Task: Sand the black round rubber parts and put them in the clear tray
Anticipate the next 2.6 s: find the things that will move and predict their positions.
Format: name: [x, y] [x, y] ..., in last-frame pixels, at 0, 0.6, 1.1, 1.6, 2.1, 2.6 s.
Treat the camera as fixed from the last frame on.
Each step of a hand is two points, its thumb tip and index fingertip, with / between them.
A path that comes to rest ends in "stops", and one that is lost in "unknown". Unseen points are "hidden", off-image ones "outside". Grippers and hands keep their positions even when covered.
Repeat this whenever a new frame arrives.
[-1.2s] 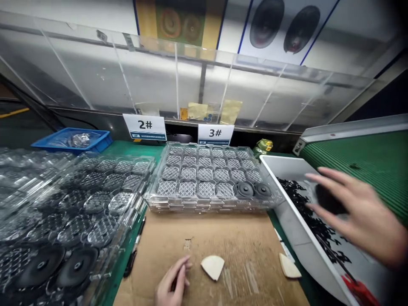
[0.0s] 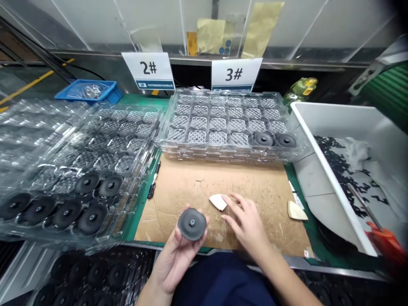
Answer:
black round rubber part: [192, 224] [189, 219] [199, 224] [199, 233] [215, 235] [231, 272]
white wedge sanding sponge: [218, 201] [211, 228] [201, 227] [201, 254] [233, 235] [210, 261]
left hand: [177, 227]/[188, 211] [178, 225]/[185, 204] [201, 231]/[198, 209] [198, 241]/[198, 210] [210, 243]/[208, 212] [229, 248]/[242, 247]
right hand: [223, 220]/[220, 202] [218, 221]/[210, 211] [205, 239]/[190, 227] [211, 251]/[192, 237] [242, 245]/[224, 232] [233, 247]/[215, 244]

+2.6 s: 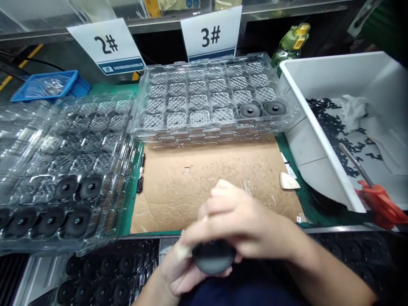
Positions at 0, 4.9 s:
black round rubber part: [214, 254] [188, 232]
white wedge sanding sponge: [184, 250] [198, 188]
left hand: [210, 232]/[226, 228] [191, 244]/[193, 202]
right hand: [208, 232]/[189, 232] [214, 197]/[193, 189]

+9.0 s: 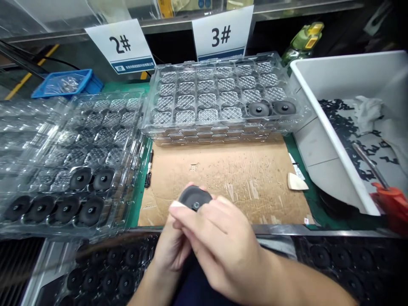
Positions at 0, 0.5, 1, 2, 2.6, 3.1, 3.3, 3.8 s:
black round rubber part: [194, 201] [188, 209] [192, 209] [192, 209] [184, 224] [194, 222] [200, 218] [135, 207]
white wedge sanding sponge: [179, 208] [206, 208] [163, 240] [211, 181] stops
left hand: [185, 212]/[192, 189] [180, 225]/[184, 189] [184, 211]/[195, 195] [203, 224]/[162, 188] [188, 241]/[176, 187] [206, 247]/[188, 188] [210, 241]/[190, 187] [127, 206]/[138, 212]
right hand: [197, 236]/[176, 211] [215, 218]/[197, 205] [181, 241]/[159, 240] [216, 200]/[213, 184] [194, 228]/[184, 213] [209, 232]/[205, 222] [212, 226]/[210, 217] [233, 176]/[229, 172]

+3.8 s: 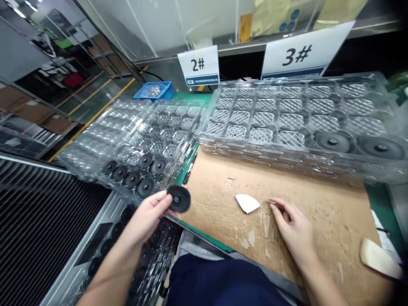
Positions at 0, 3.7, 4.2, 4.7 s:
right hand: [275, 207]/[269, 201] [369, 267]/[327, 226] unknown

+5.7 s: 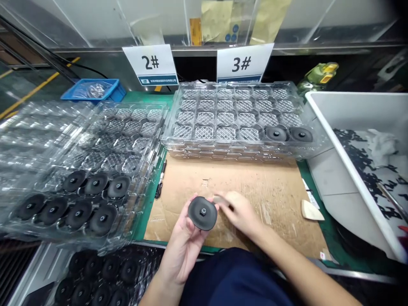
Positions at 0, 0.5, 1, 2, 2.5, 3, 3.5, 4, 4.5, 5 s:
white wedge sanding sponge: [221, 201] [205, 207] [209, 220] [218, 253] [252, 210] [260, 215] [219, 259] [252, 201] [272, 215] [235, 219]
black round rubber part: [202, 212] [221, 234] [228, 241] [243, 254] [243, 252] [262, 255] [261, 254] [259, 254] [265, 245] [259, 246]
left hand: [190, 215]/[195, 195] [215, 230]/[216, 207] unknown
right hand: [221, 203]/[214, 196] [221, 238]/[203, 217] [242, 268]/[211, 260] [259, 251]/[234, 239] [252, 212]/[243, 202] [262, 225]/[253, 203] [245, 279]/[221, 254] [262, 204]/[247, 193] [275, 226]/[268, 206] [253, 257]/[240, 222]

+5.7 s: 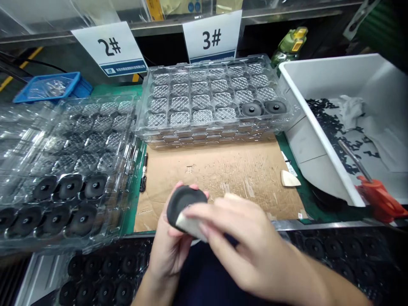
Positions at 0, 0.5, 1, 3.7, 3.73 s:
white wedge sanding sponge: [191, 225] [191, 211] [188, 192] [198, 179] [207, 175]
black round rubber part: [186, 208] [191, 217] [197, 226] [199, 229] [198, 231]
right hand: [196, 225]/[177, 210] [211, 240]/[185, 227] [212, 204]/[190, 199] [211, 189]/[193, 181] [216, 179]/[201, 169]

